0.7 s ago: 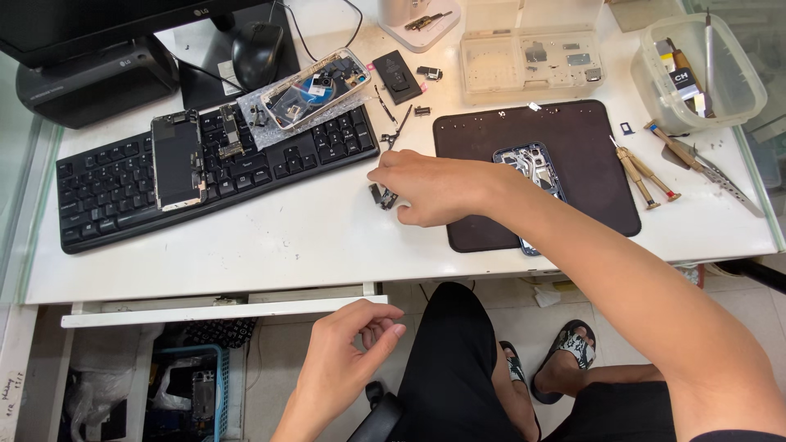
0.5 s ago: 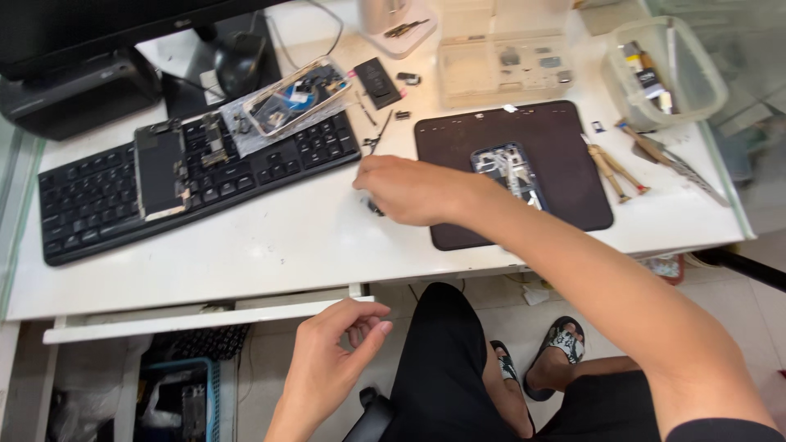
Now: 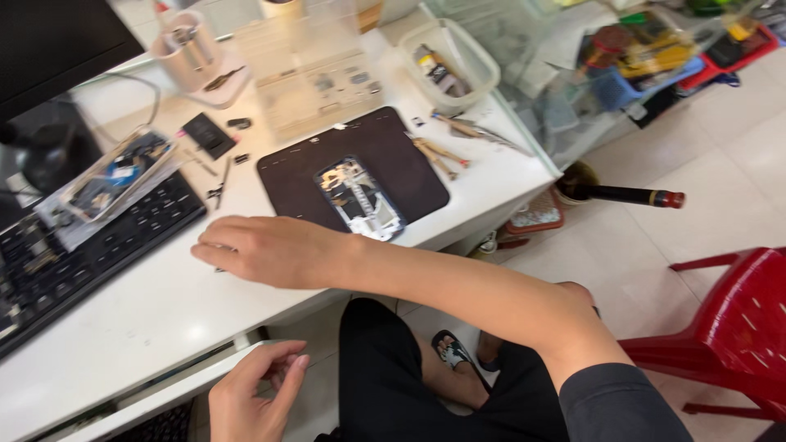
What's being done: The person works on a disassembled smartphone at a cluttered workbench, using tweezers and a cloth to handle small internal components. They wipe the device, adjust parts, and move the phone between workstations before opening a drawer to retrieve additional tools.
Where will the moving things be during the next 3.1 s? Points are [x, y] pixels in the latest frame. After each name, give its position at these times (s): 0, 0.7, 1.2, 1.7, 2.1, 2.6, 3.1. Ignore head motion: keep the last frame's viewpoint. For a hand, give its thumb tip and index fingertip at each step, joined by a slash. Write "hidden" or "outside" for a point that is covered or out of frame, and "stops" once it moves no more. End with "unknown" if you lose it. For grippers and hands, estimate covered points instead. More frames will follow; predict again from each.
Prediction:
white drawer with scissors and tape: hidden [380, 254] [411, 273] [447, 328] [450, 316] [479, 283] hidden
left hand: [303, 359]/[297, 343] [329, 302]/[337, 286] [369, 328]/[373, 311] [413, 423]/[395, 397] [424, 404]/[402, 380] [532, 307]/[544, 285] outside
right hand: [235, 264]/[202, 248] [502, 276]/[491, 265] [551, 293]/[542, 277] [547, 298]/[539, 284] [612, 314]/[607, 297] [759, 321]/[756, 307] outside

